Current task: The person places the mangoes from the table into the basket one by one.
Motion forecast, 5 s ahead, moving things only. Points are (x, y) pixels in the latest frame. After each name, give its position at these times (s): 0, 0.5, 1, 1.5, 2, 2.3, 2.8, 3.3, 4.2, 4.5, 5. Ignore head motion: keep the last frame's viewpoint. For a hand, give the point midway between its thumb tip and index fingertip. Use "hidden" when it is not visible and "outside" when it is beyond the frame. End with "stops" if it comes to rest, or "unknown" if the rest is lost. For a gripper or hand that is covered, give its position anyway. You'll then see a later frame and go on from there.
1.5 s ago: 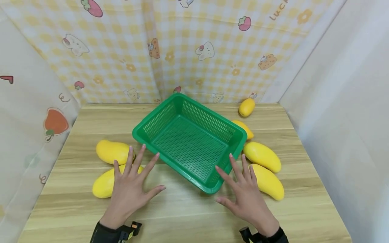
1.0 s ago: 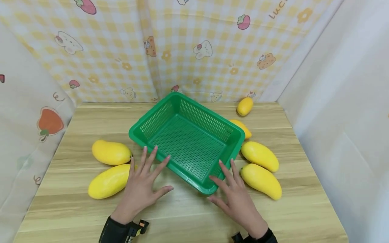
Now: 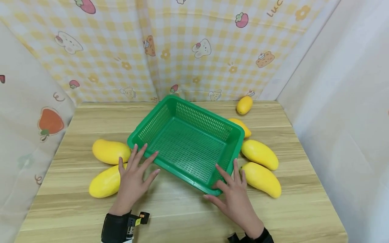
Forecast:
green plastic basket: (187, 145) (190, 148) (192, 150) (191, 153) (189, 154) (189, 155) (188, 155) (187, 156) stops
left hand: (155, 163) (150, 166) (149, 173) (150, 180) (149, 184) (149, 188) (150, 193) (150, 194) (118, 176) stops
right hand: (208, 197) (217, 199) (226, 190) (231, 175) (232, 156) (234, 151) (232, 146) (230, 147) stops

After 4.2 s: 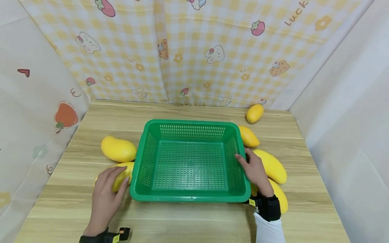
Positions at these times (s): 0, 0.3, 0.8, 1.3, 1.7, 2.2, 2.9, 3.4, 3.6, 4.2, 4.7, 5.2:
yellow mango: (118, 177) (118, 177) (117, 177) (117, 177) (115, 177) (107, 168) (137, 142) (162, 136) (168, 132) (182, 136) (182, 139) (181, 144)
left hand: (124, 174) (123, 175) (122, 176) (121, 177) (115, 178) (103, 167) (133, 143) (158, 136) (164, 132) (183, 136) (184, 137) (185, 144)

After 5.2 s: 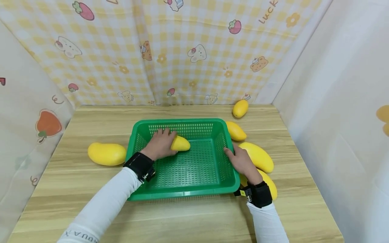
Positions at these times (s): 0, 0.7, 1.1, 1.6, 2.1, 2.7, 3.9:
left hand: (174, 143) (169, 145) (169, 146) (166, 148) (166, 145) (167, 144) (124, 131)

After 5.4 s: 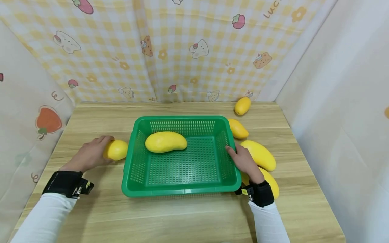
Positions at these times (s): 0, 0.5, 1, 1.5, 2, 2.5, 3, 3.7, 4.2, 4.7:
yellow mango: (110, 151) (110, 152) (112, 153) (104, 142) (115, 134) (131, 134) (152, 139) (171, 156) (168, 159) (167, 160)
left hand: (111, 152) (110, 152) (110, 153) (100, 142) (111, 134) (128, 134) (150, 139) (174, 156) (173, 161) (172, 162)

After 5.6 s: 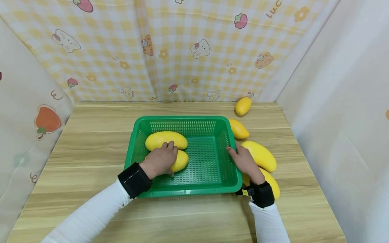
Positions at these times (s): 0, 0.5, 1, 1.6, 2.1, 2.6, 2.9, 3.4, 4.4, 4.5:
left hand: (171, 165) (170, 163) (162, 154) (134, 144) (125, 157) (131, 165) (133, 164) (134, 165) stops
right hand: (226, 148) (226, 149) (226, 148) (225, 148) (226, 148) (226, 148) (226, 148) (225, 148) (232, 153) (235, 153)

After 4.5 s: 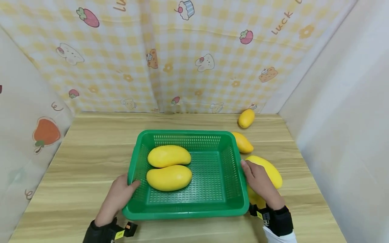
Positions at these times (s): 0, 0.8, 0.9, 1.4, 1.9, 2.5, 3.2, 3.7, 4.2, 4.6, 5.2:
yellow mango: (266, 200) (266, 200) (266, 199) (263, 197) (263, 195) (267, 185) (262, 171) (247, 163) (235, 156) (225, 151) (209, 150)
right hand: (241, 168) (258, 187) (259, 191) (259, 197) (259, 195) (267, 187) (261, 174) (247, 167) (234, 159) (224, 154) (209, 152)

